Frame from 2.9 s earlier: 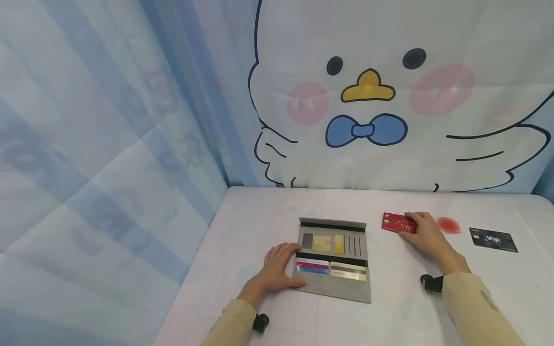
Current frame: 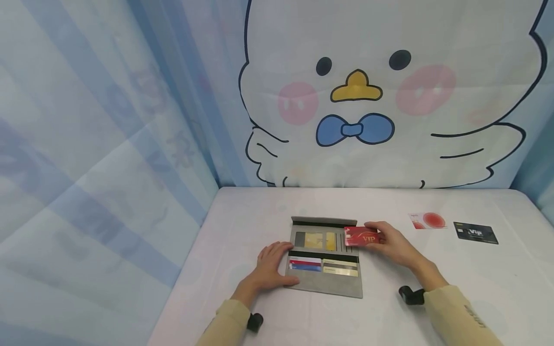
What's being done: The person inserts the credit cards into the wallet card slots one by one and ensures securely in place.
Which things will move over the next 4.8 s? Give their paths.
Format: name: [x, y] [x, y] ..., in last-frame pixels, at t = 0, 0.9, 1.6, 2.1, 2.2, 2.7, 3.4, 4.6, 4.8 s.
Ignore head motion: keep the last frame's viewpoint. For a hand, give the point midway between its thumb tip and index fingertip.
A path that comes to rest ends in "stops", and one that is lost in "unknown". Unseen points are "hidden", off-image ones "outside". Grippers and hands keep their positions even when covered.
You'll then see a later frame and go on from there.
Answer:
red VIP card: [363, 236] [355, 241] stops
right hand: [366, 233] [356, 237] stops

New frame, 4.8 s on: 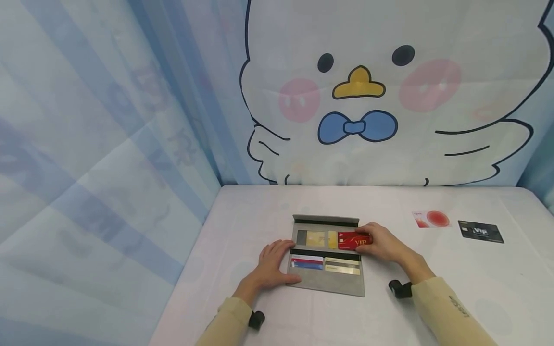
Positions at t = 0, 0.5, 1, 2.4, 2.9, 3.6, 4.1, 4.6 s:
red VIP card: [355, 241] [354, 241] [352, 236] [350, 240] [348, 240] [345, 240] stops

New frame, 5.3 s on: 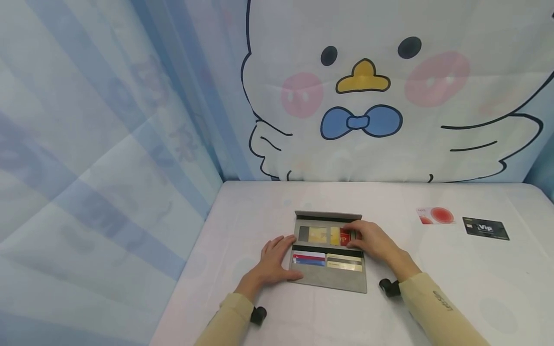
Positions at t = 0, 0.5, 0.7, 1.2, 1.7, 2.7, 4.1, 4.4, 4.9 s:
right hand: [345, 236] [345, 236] [345, 235] [344, 236] [344, 236] [350, 233] [382, 226] [390, 224] [407, 221]

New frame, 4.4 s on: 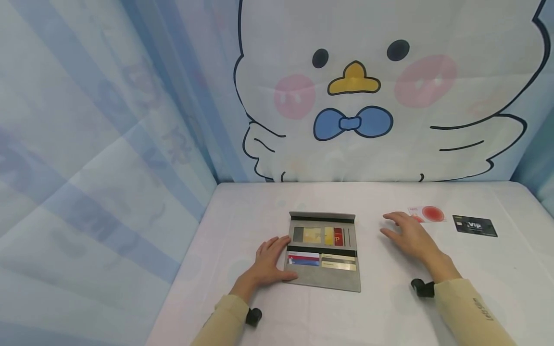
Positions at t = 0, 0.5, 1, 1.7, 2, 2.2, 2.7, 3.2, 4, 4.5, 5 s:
white card with red circle: [428, 214] [428, 214] [428, 214] [426, 214] [426, 214] [427, 214] [422, 217] [418, 219] [415, 218] [417, 219] [417, 224]
right hand: [382, 223] [399, 219] [413, 216] [420, 213] [422, 212] [423, 213] [425, 216] [427, 224] [424, 221] [420, 214] [416, 219]

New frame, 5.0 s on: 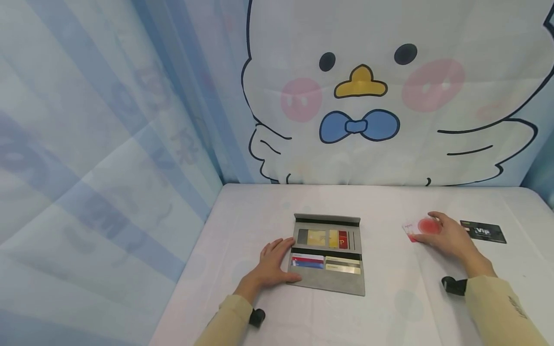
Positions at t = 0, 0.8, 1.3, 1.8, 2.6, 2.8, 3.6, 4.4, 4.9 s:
white card with red circle: [423, 229] [423, 234] [416, 234] [400, 234] [370, 239] [366, 239] stops
right hand: [422, 224] [422, 230] [417, 229] [400, 229] [373, 237] [369, 238] stops

